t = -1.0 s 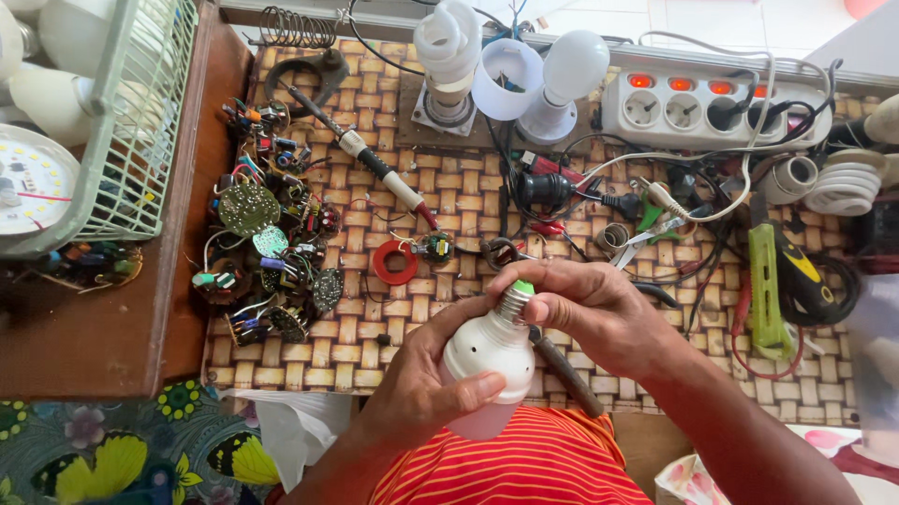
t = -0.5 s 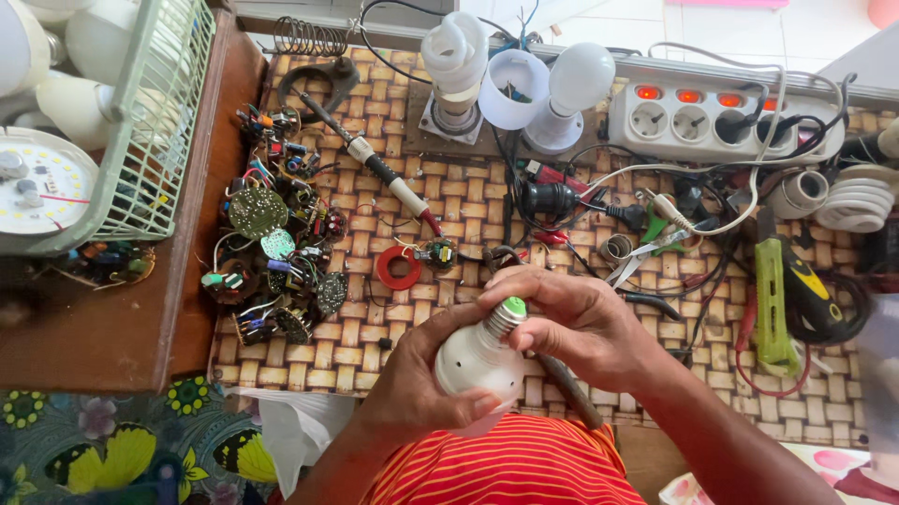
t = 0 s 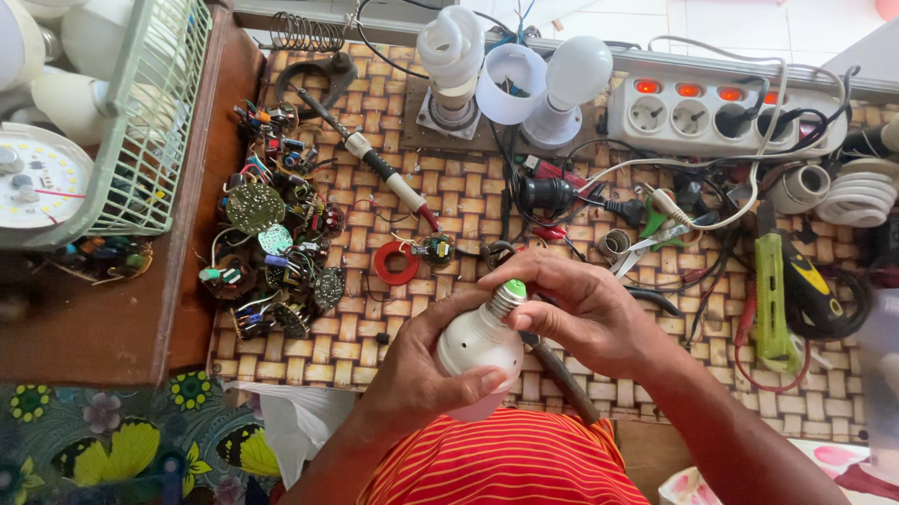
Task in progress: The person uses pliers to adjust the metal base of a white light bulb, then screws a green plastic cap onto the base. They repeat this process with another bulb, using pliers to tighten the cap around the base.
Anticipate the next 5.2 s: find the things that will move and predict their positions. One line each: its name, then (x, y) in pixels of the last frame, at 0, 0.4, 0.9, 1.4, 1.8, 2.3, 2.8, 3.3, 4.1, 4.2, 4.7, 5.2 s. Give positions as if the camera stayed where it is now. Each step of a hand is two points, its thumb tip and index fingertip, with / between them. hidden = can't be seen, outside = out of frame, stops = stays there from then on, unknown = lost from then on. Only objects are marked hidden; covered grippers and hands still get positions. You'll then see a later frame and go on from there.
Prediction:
white light bulb body: (479, 356) (482, 355) (492, 353) (504, 345) (509, 339) (502, 326) (502, 323) (504, 322) (498, 293) (502, 280) (543, 266) (553, 263)
metal screw base with green tip: (507, 297) (515, 295) (561, 250) (589, 214) stops
pliers with curved black handles: (653, 299) (653, 299) (653, 299) (653, 299) (653, 299) (653, 299) (653, 299) (653, 299) (653, 299) (653, 299) (680, 316) (642, 309)
left hand: (497, 377)/(500, 298) (503, 380)/(500, 303) (520, 382)/(510, 313) (541, 373)/(518, 300) (542, 352)/(519, 297) (541, 343)/(524, 300) (535, 338)/(527, 300) (536, 338)/(525, 294) (537, 322)/(506, 250) (542, 313)/(511, 239) (580, 301)/(556, 237) (590, 296)/(563, 231)
right hand: (515, 315)/(485, 287) (525, 320)/(496, 285) (561, 268)/(555, 234) (564, 302)/(542, 303) (567, 293)/(552, 309) (557, 330)/(551, 317) (552, 322)/(551, 327) (556, 313)/(553, 320) (688, 259)/(681, 252) (756, 241)/(750, 237) (688, 307)/(691, 294) (657, 324)/(653, 310)

